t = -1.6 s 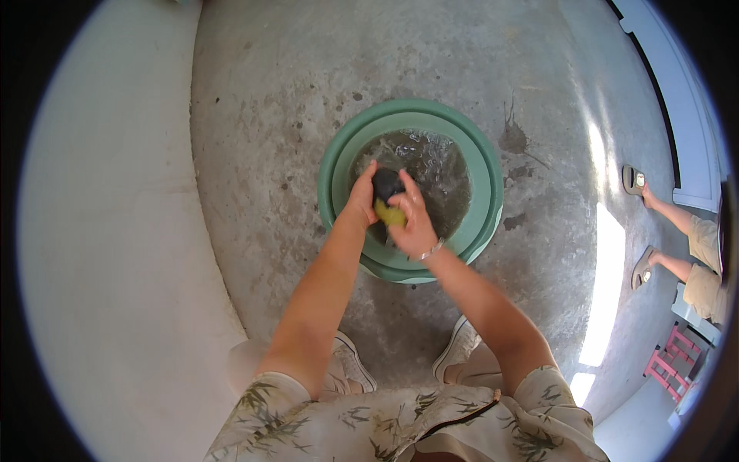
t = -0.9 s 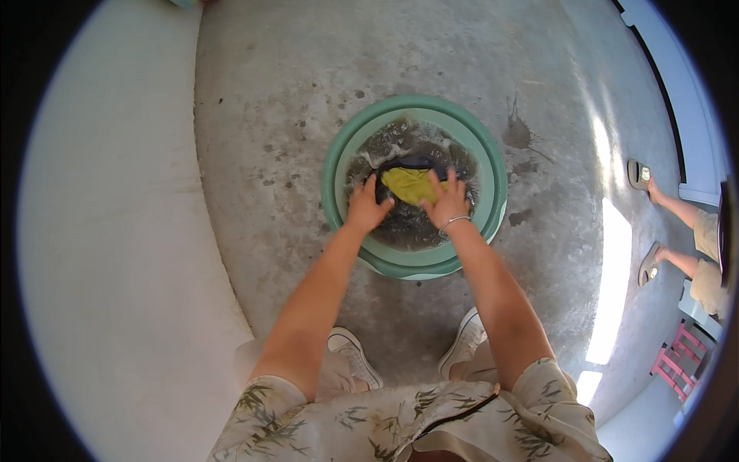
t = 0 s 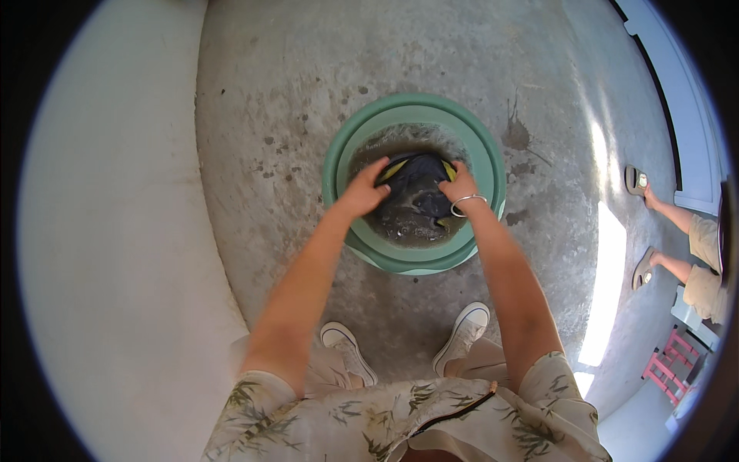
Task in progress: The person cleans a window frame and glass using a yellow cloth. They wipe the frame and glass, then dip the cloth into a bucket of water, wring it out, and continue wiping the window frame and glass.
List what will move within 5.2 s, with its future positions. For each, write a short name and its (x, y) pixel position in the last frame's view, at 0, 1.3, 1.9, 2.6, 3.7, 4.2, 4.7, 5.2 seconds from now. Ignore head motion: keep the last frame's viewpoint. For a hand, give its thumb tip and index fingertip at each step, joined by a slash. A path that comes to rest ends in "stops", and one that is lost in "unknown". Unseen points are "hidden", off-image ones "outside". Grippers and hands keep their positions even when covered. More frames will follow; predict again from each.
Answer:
yellow and gray cleaning cloth: (413, 192) (407, 185) (418, 204) (423, 217) (440, 234) (424, 197) (427, 220) (411, 177)
left hand: (388, 188)/(387, 157) (405, 188)/(412, 188) (403, 226)/(408, 204) (416, 251)/(426, 187) (441, 276)/(457, 238) (426, 219)/(412, 195) (430, 244)/(432, 223) (411, 221)/(412, 175)
right hand: (440, 182)/(450, 162) (418, 217)/(421, 196) (445, 198)/(410, 169) (433, 229)/(425, 196) (472, 222)/(431, 187) (437, 201)/(432, 182) (444, 224)/(434, 198) (439, 175)/(411, 146)

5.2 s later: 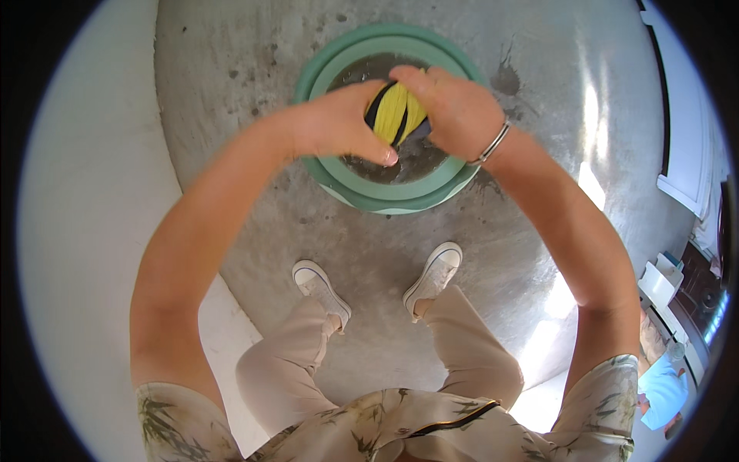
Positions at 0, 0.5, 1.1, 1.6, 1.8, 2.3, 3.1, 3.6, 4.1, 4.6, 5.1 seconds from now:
yellow and gray cleaning cloth: (397, 114) (435, 151) hidden hidden hidden hidden hidden hidden hidden hidden hidden
left hand: (395, 163)/(398, 113) (420, 185)/(408, 145) unknown
right hand: (427, 115)/(399, 82) (464, 162)/(456, 126) unknown

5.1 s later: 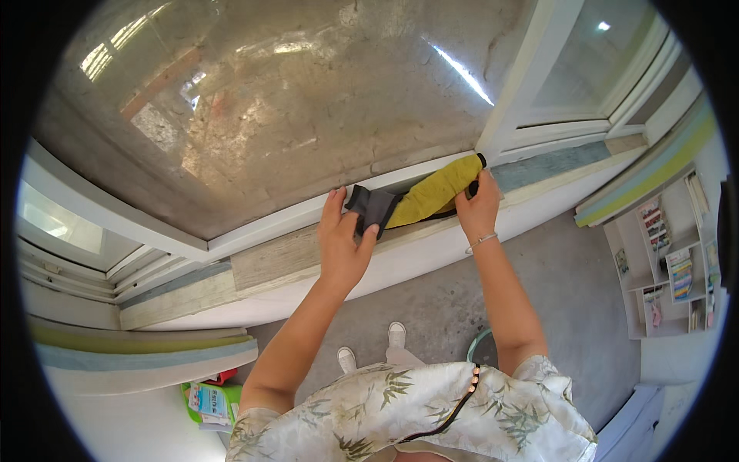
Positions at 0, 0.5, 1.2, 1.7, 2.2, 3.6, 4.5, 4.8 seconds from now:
yellow and gray cleaning cloth: (418, 196) (413, 191) (304, 232) (253, 266) (282, 258) (414, 208) (155, 304) (140, 309)
left hand: (371, 228)/(359, 213) (384, 220)/(362, 194) (293, 252)/(270, 221) (244, 288)/(227, 270) (273, 271)/(263, 252) (400, 249)/(386, 215) (147, 309)/(138, 296) (134, 314)/(128, 305)
right hand: (460, 187)/(471, 179) (443, 188)/(450, 157) (334, 224)/(324, 203) (269, 264)/(255, 256) (302, 273)/(294, 238) (431, 225)/(444, 192) (167, 323)/(153, 298) (148, 328)/(139, 309)

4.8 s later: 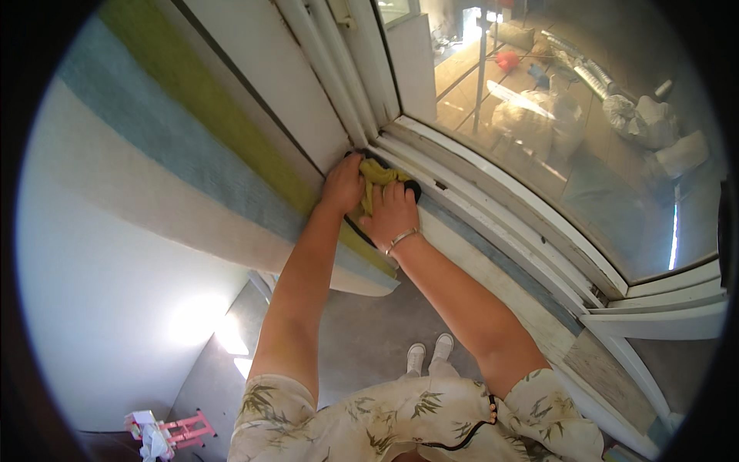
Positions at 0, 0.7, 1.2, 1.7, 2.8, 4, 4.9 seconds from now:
yellow and gray cleaning cloth: (378, 185) (393, 219) (339, 257) (416, 165) (585, 264) (528, 263) (539, 269)
left hand: (360, 176)/(361, 159) (367, 203)/(375, 189) (330, 233)/(336, 225) (364, 161)/(369, 138) (555, 250)/(579, 244) (522, 260)/(532, 233) (523, 256)/(537, 241)
right hand: (369, 215)/(380, 186) (426, 250)/(417, 222) (365, 252)/(357, 245) (450, 213)/(437, 174) (576, 280)/(609, 271) (524, 277)/(561, 274) (558, 289)/(574, 272)

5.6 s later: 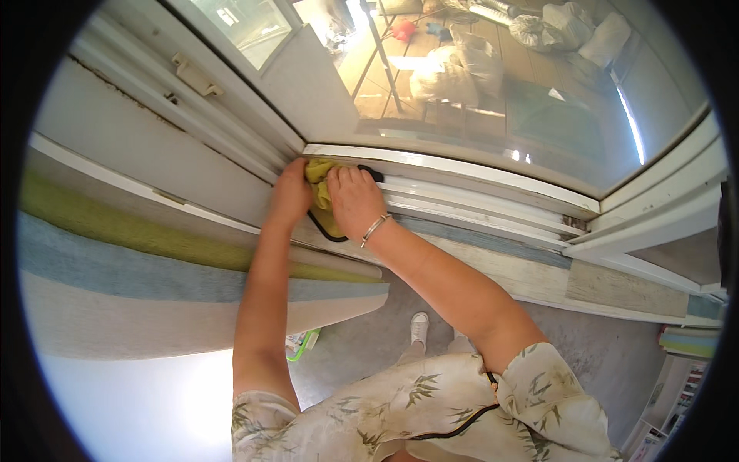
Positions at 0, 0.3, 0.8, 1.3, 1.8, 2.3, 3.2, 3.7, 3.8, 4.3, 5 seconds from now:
yellow and gray cleaning cloth: (326, 192) (383, 204) (379, 202) (374, 200) (412, 228) (440, 281) (387, 182) (430, 194) (472, 202) (424, 203) (453, 235)
left hand: (304, 176)/(307, 160) (356, 184)/(354, 164) (355, 183)/(351, 169) (345, 184)/(349, 165) (378, 253)/(356, 222) (396, 262)/(394, 245) (387, 184)/(365, 166) (434, 193)/(406, 183) (476, 223)/(459, 191) (374, 220)/(384, 196) (436, 239)/(431, 210)
right hand: (340, 190)/(340, 177) (417, 213)/(411, 187) (399, 205)/(401, 178) (403, 201)/(403, 187) (457, 245)/(445, 230) (470, 263)/(474, 244) (402, 229)/(397, 196) (455, 222)/(448, 191) (502, 230)/(496, 204) (472, 231)/(461, 216) (486, 262)/(494, 228)

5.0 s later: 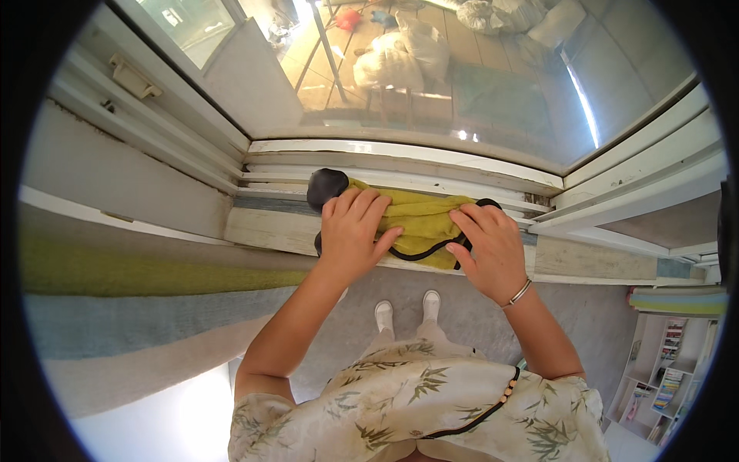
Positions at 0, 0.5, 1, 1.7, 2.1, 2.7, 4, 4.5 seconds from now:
yellow and gray cleaning cloth: (413, 224) (375, 214) (298, 202) (466, 225) (440, 235) (432, 218) (458, 112) (348, 74)
left hand: (396, 229)/(388, 200) (342, 230)/(337, 199) (276, 200)/(266, 177) (455, 247)/(466, 205) (370, 220)/(384, 190) (355, 199)/(371, 175) (396, 109)/(391, 56) (319, 97)/(305, 48)
right hand: (451, 247)/(456, 213) (408, 224)/(415, 198) (328, 226)/(324, 186) (502, 224)/(501, 212) (511, 260)/(512, 238) (529, 202)/(514, 190) (513, 140)/(532, 107) (427, 116)/(388, 94)

